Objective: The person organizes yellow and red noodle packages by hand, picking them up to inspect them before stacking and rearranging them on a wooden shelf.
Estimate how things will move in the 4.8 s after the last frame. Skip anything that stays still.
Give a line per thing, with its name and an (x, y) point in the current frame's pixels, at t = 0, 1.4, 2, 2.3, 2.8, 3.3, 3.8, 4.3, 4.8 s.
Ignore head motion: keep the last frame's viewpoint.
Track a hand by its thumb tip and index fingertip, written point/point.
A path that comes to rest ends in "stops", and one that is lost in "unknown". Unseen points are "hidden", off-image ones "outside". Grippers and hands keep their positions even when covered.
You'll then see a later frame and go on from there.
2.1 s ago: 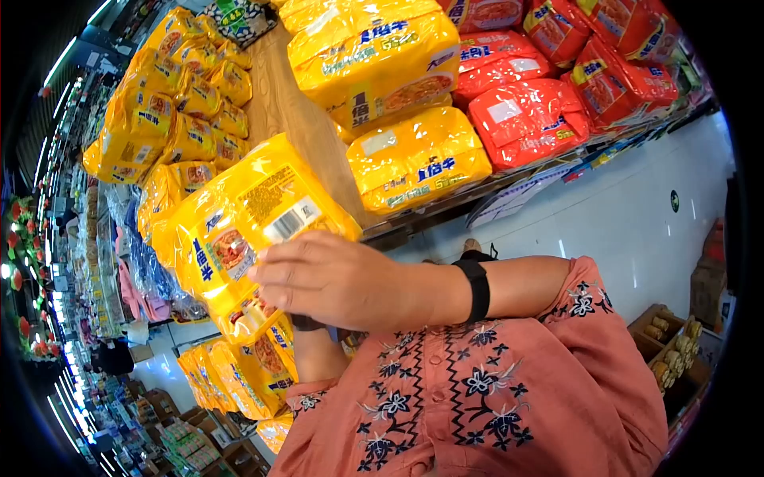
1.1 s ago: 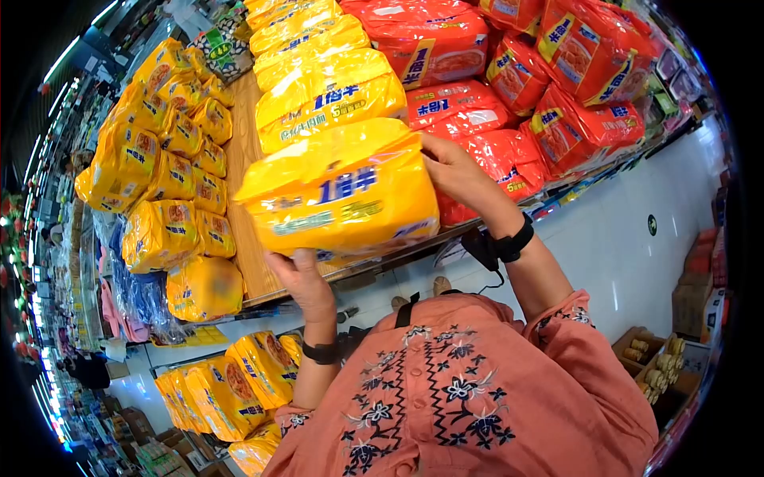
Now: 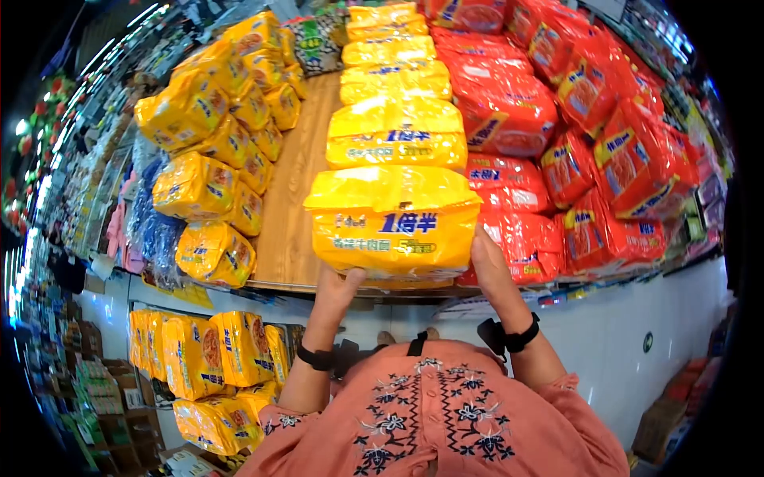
yellow noodle multipack: (393, 224) (412, 221) stops
yellow noodle multipack: (215, 254) (199, 254) (211, 257) (253, 247) (267, 250) (256, 240) (250, 262) (245, 252) (252, 260)
left hand: (364, 270)/(353, 243) (212, 259)/(208, 258) (231, 257)/(226, 256) (279, 257)/(273, 253) (214, 245)/(237, 239) (198, 249)/(219, 234) (216, 280)/(233, 273) (225, 280)/(246, 270) (209, 266)/(233, 252)
right hand: (473, 237)/(458, 215) (281, 290)/(283, 294) (274, 261)/(279, 263) (301, 246)/(300, 258) (313, 239)/(312, 246) (300, 241)/(298, 234) (295, 230)/(283, 234) (285, 237)/(273, 239) (279, 232)/(273, 232)

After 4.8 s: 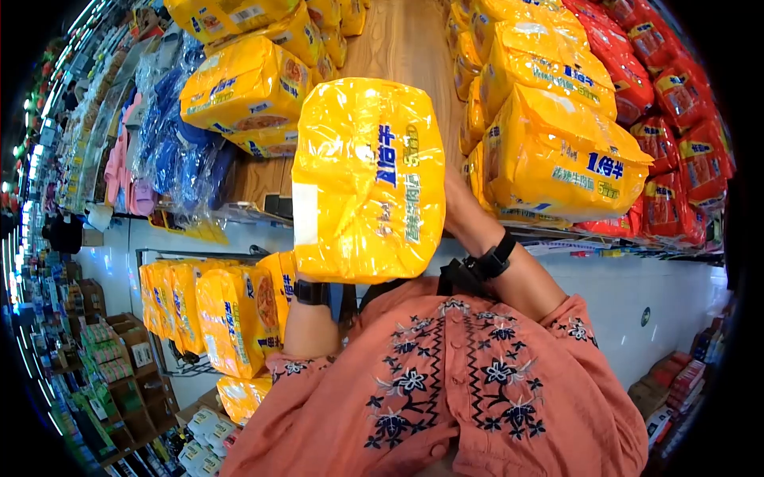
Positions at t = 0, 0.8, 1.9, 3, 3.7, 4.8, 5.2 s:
yellow noodle multipack: (369, 180) (341, 139) (347, 147) (363, 218) (410, 263) (394, 238) (384, 231)
left hand: (292, 190)/(323, 170) (285, 176)/(317, 137) unknown
right hand: (424, 144)/(397, 143) (431, 179)/(420, 144) (458, 147)/(428, 126) (490, 210)/(442, 175) (521, 244)/(469, 212) (506, 223)/(460, 207) (492, 206)/(445, 204)

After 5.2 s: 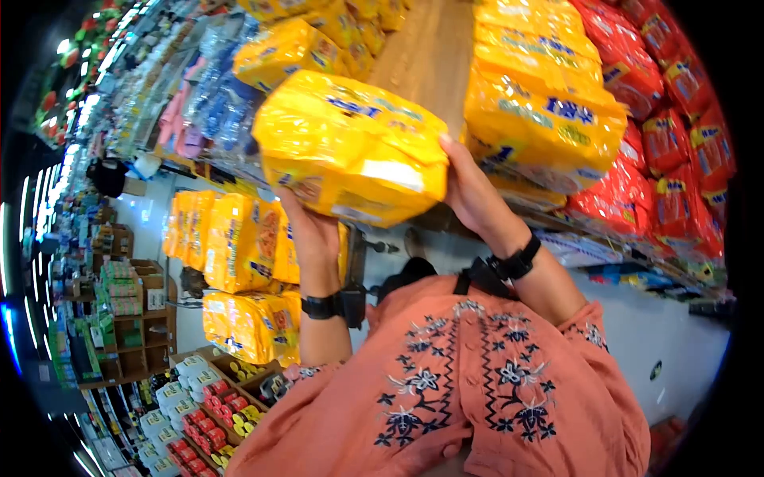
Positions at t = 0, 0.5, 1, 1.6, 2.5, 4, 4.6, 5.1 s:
yellow noodle multipack: (351, 148) (342, 148) (348, 150) (348, 151) (363, 166) (357, 126) (378, 113) (400, 100)
left hand: (276, 190)/(297, 160) (242, 195)/(250, 162) (223, 213)/(239, 154) (223, 205)/(243, 144) (269, 165)/(281, 152) (299, 123)/(314, 117) (334, 106)/(348, 109) (366, 72)/(381, 79)
right hand: (445, 137)/(410, 139) (447, 133)/(407, 134) (455, 134)/(407, 139) (447, 146)/(399, 164) (442, 155)/(399, 192) (418, 106)/(402, 110) (419, 104)/(418, 100) (412, 114)/(434, 107)

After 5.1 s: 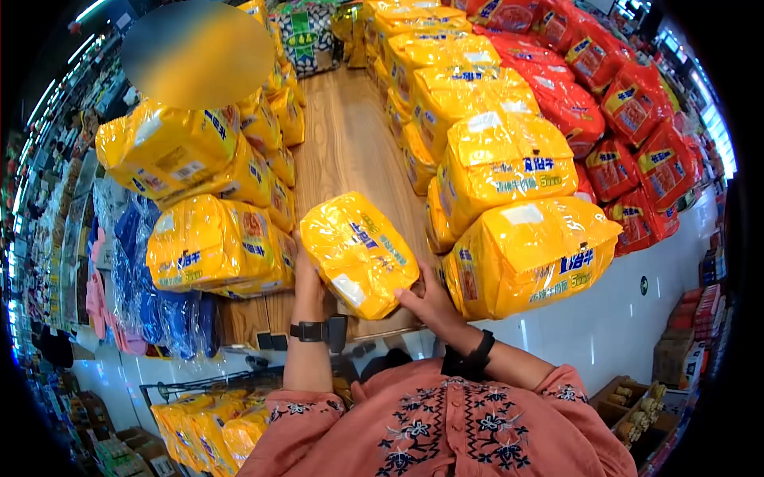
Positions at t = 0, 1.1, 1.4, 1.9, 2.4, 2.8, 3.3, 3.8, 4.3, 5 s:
yellow noodle multipack: (358, 254) (352, 232) (351, 226) (360, 197) (357, 197) (357, 200) (362, 200) (361, 216) (359, 217) (346, 178)
left hand: (306, 232)/(322, 229) (350, 284)/(301, 255) (355, 271)/(310, 237) (333, 233)/(308, 202) (342, 249)/(346, 252) (315, 220)/(304, 210) (318, 191)/(301, 185) (377, 274)/(350, 255) (372, 271)/(356, 258) (371, 202)/(378, 205)
right hand: (399, 290)/(407, 259) (388, 283)/(383, 265) (387, 288)/(383, 272) (374, 282)/(378, 268) (368, 281)/(373, 272) (371, 268)/(373, 259) (374, 241)/(378, 231) (405, 226)/(404, 220) (402, 225)/(399, 220) (403, 225)/(405, 216)

